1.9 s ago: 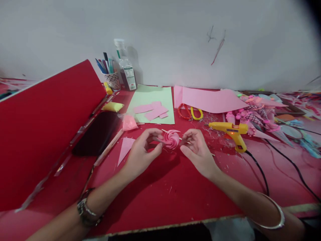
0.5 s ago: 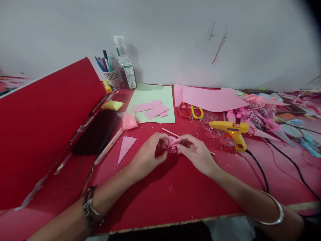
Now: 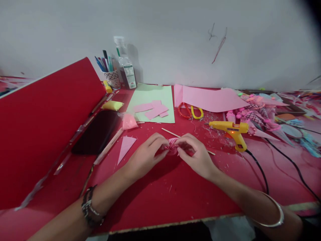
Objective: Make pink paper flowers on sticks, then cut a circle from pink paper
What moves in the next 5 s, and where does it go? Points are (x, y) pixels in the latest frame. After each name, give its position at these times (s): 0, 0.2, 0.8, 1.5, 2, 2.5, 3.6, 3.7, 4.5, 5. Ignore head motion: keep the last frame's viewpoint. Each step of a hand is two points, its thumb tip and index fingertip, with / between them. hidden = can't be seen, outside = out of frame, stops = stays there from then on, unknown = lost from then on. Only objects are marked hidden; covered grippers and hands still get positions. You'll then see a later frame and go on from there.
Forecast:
left hand: (166, 151)/(169, 150) (166, 151)/(170, 151) (165, 151)/(168, 152) (173, 155)/(166, 151) (171, 153)/(167, 151) (171, 154)/(166, 151) (165, 149)/(165, 150) (164, 149)/(166, 150) (161, 146)/(167, 150) (165, 148)/(168, 143)
right hand: (180, 149)/(175, 146) (180, 149)/(175, 148) (180, 149)/(174, 149) (180, 152)/(173, 150) (180, 153)/(172, 151) (179, 153)/(172, 152) (178, 153)/(174, 140) (177, 155)/(173, 140) (180, 151)/(178, 140) (179, 151)/(177, 149)

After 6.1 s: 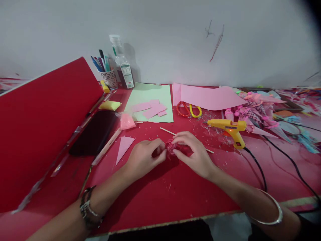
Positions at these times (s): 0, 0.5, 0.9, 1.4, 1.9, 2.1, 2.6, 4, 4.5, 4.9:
pink spiral paper flower: (170, 148) (170, 148) (170, 149) (169, 156) (170, 158) (170, 158) (170, 159) (167, 159) (170, 157) (165, 152)
left hand: (162, 152)/(162, 153) (163, 148)/(165, 145) (164, 149)/(169, 148) (164, 153)/(165, 154) (164, 155)/(165, 158) (164, 156)/(164, 161) (165, 156)/(164, 162) (174, 168)/(172, 147) (169, 165)/(171, 145) (166, 158)/(165, 153)
right hand: (176, 151)/(172, 145) (176, 149)/(175, 146) (174, 153)/(173, 151) (174, 153)/(172, 153) (174, 155)/(173, 155) (175, 156)/(172, 156) (175, 157)/(172, 158) (175, 158)/(172, 145) (170, 166)/(165, 154) (174, 158)/(169, 153)

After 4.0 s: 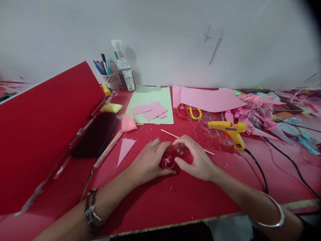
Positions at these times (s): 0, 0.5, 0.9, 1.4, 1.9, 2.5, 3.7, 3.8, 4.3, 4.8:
pink spiral paper flower: (168, 161) (171, 159) (167, 154) (169, 155) (172, 154) (176, 152) (162, 153) stops
pink paper cone: (125, 149) (125, 149) (125, 149) (125, 149) (125, 149) (125, 149) (125, 149) (125, 149) (126, 145) (136, 152)
left hand: (175, 170)/(173, 149) (170, 167)/(172, 147) (167, 160)/(166, 155) (168, 159)/(168, 157) (168, 158)/(173, 147) (162, 147)/(164, 138) (130, 124)/(129, 117) (129, 123)/(127, 119) (127, 146)/(126, 137) (136, 156)/(139, 152)
right hand: (177, 160)/(173, 147) (171, 168)/(167, 156) (176, 160)/(170, 155) (174, 163)/(168, 152) (173, 161)/(165, 153) (176, 155)/(172, 151) (172, 160)/(167, 147) (172, 160)/(168, 148) (171, 160)/(168, 151) (173, 168)/(166, 157)

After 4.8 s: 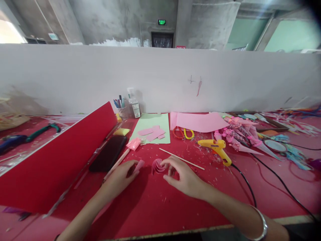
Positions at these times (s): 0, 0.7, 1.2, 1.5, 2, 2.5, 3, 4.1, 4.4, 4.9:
pink paper cone: (139, 166) (157, 170) (162, 177) (162, 177) (164, 184) (170, 176) (153, 147) (152, 154) stops
yellow hot glue gun: (216, 147) (216, 147) (216, 147) (216, 147) (216, 147) (216, 147) (216, 146) (184, 144) (181, 147) (181, 148)
left hand: (139, 169)/(141, 166) (161, 175)/(166, 166) (166, 190)/(164, 182) (166, 188)/(163, 182) (165, 197)/(165, 192) (170, 186)/(169, 185) (154, 150)/(151, 149) (148, 156)/(151, 149) stops
right hand: (166, 177)/(161, 167) (165, 176)/(155, 168) (170, 178)/(164, 180) (169, 183)/(161, 183) (169, 204)/(164, 190) (185, 173)/(178, 167) (224, 158)/(227, 150) (180, 156)/(186, 149) (181, 157)/(184, 151) (184, 157)/(184, 152)

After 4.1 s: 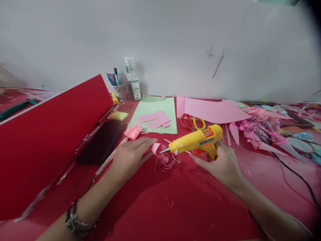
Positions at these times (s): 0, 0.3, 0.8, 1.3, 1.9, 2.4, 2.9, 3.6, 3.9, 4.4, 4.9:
yellow hot glue gun: (200, 139) (194, 142) (194, 143) (194, 143) (195, 142) (196, 141) (197, 143) (198, 144) (198, 144) (198, 148) (199, 147)
left hand: (151, 150)/(154, 142) (153, 150)/(155, 142) (153, 150)/(155, 142) (153, 152)/(156, 144) (154, 152)/(157, 145) (157, 154)/(157, 148) (158, 157)/(157, 152) (160, 158)/(158, 152) (160, 158)/(156, 154) (160, 157)/(150, 158) (157, 153)/(152, 156)
right hand: (193, 154)/(200, 145) (193, 155)/(197, 147) (197, 155)/(197, 147) (199, 154)/(197, 146) (200, 153)/(198, 143) (201, 151)/(199, 142) (202, 152)/(203, 149) (203, 152)/(204, 148) (204, 152)/(204, 147) (199, 152)/(203, 144) (197, 153)/(203, 145)

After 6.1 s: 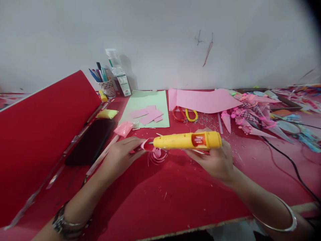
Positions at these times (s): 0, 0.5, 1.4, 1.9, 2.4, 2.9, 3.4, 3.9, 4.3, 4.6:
yellow hot glue gun: (193, 141) (187, 142) (186, 139) (187, 136) (187, 136) (186, 136) (183, 136) (182, 133) (188, 131) (183, 133)
left hand: (146, 149)/(146, 148) (149, 153)/(145, 153) (149, 152)/(141, 155) (146, 150)/(140, 152) (144, 149)/(142, 147) (143, 149)/(141, 146) (138, 146)/(137, 143) (136, 143)/(139, 136) (138, 143)/(141, 135) (137, 144)/(142, 135)
right hand: (186, 148)/(194, 137) (186, 148)/(192, 141) (195, 144)/(192, 139) (196, 143)/(191, 134) (186, 143)/(194, 137) (194, 143)/(192, 137) (193, 144)/(190, 136) (192, 144)/(189, 136) (187, 144)/(192, 128) (187, 146)/(188, 135)

